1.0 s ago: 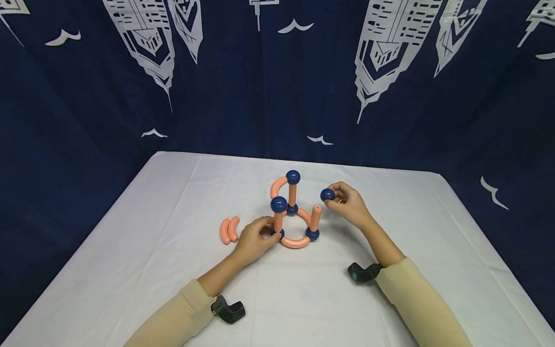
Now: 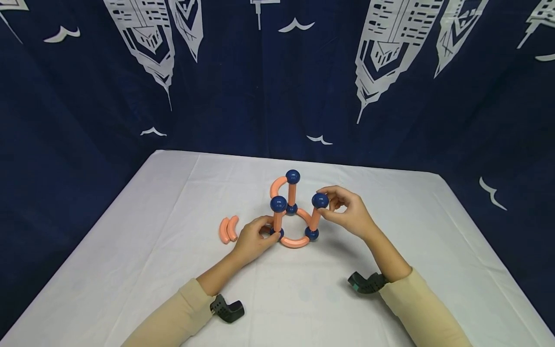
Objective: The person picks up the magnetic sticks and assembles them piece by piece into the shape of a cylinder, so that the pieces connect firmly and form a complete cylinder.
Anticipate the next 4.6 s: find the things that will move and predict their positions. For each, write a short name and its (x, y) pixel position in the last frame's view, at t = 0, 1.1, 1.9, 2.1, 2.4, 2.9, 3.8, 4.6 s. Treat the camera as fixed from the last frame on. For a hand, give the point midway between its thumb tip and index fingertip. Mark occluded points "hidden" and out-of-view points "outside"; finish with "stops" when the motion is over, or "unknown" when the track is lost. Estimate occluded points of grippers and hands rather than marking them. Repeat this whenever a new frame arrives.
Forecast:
blue magnetic ball: (320, 200) (320, 201) (318, 205) (318, 206) (317, 209) (314, 212) (309, 211) (309, 211)
left hand: (285, 229) (285, 229) (283, 225) (284, 224) (285, 221) (286, 217) (288, 213) (248, 220)
right hand: (325, 202) (313, 230) (313, 232) (312, 235) (311, 237) (308, 239) (303, 241) (303, 241)

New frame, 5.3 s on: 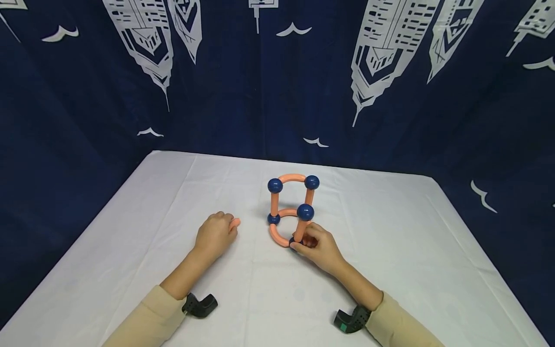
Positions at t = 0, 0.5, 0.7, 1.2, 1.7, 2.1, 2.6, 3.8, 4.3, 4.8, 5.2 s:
curved pink magnetic stick: (233, 226) (238, 228) (241, 228) (249, 233) (259, 234) (269, 222) (278, 209) (281, 206) stops
left hand: (239, 227) (246, 229) (249, 229) (258, 228) (268, 229) (280, 219) (290, 208) (293, 204) (290, 206) (297, 235) (307, 238)
right hand: (299, 242) (299, 242) (299, 242) (299, 242) (299, 243) (299, 242) (299, 242) (299, 242) (300, 243) (313, 232) (320, 210)

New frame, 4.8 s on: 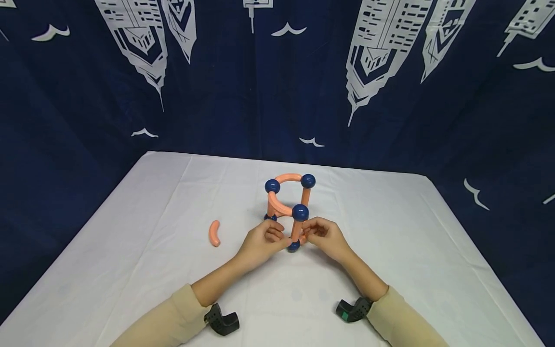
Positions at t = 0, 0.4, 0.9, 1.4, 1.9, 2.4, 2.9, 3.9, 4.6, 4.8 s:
blue magnetic ball: (300, 213) (300, 213) (300, 213) (300, 213) (299, 214) (293, 212) (279, 206) (271, 198) (272, 192) (272, 191)
curved pink magnetic stick: (277, 205) (277, 205) (277, 205) (277, 205) (275, 205) (272, 201) (267, 189) (270, 179) (278, 176) (280, 175)
left hand: (293, 235) (304, 238) (305, 238) (304, 238) (303, 238) (298, 237) (285, 232) (278, 225) (277, 219) (277, 217)
right hand: (310, 232) (316, 210) (306, 210) (307, 211) (307, 211) (308, 211) (308, 217) (307, 225) (307, 230) (306, 231)

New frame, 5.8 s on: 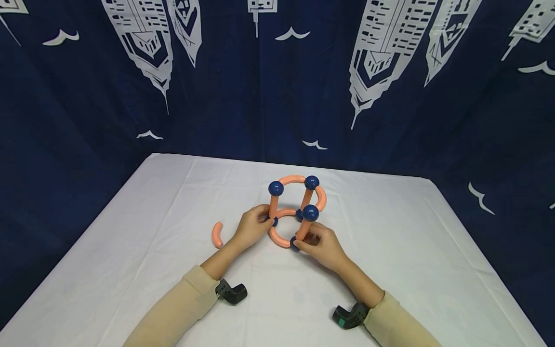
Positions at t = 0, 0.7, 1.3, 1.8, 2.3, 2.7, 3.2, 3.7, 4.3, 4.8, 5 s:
curved pink magnetic stick: (216, 235) (216, 235) (216, 235) (217, 235) (221, 236) (235, 235) (258, 228) (275, 217) (279, 210) stops
left hand: (280, 214) (271, 216) (230, 221) (223, 229) (228, 230) (243, 230) (266, 223) (287, 214) (289, 205) (286, 200) (288, 200)

